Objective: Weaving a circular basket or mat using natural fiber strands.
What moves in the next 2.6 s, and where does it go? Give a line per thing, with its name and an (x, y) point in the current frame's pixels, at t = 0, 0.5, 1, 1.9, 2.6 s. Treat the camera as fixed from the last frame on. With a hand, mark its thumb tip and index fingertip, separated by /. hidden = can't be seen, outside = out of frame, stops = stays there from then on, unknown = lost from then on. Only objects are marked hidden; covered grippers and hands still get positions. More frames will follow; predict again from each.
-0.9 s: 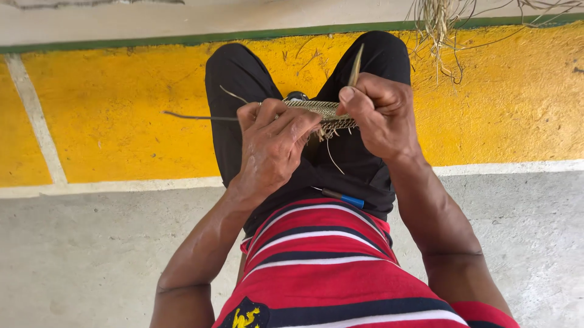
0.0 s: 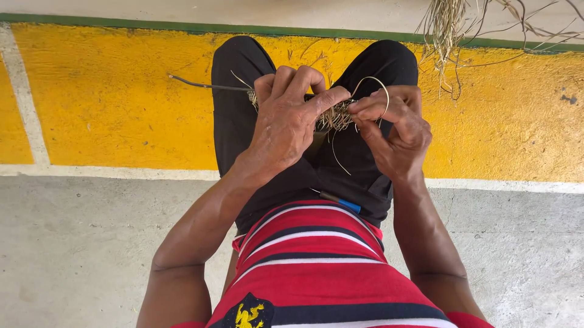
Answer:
woven fiber basket piece: (328, 114) (326, 116) (340, 115) (346, 109) (338, 105)
thin pale fiber strand: (380, 84) (374, 109) (353, 140) hidden (372, 22)
left hand: (320, 108)/(348, 94) (320, 107)/(348, 95) (320, 112)/(349, 102) (326, 105)/(347, 93) (323, 101)/(336, 88)
right hand: (353, 118)/(360, 115) (342, 117)/(345, 113) (347, 97)/(338, 85) unknown

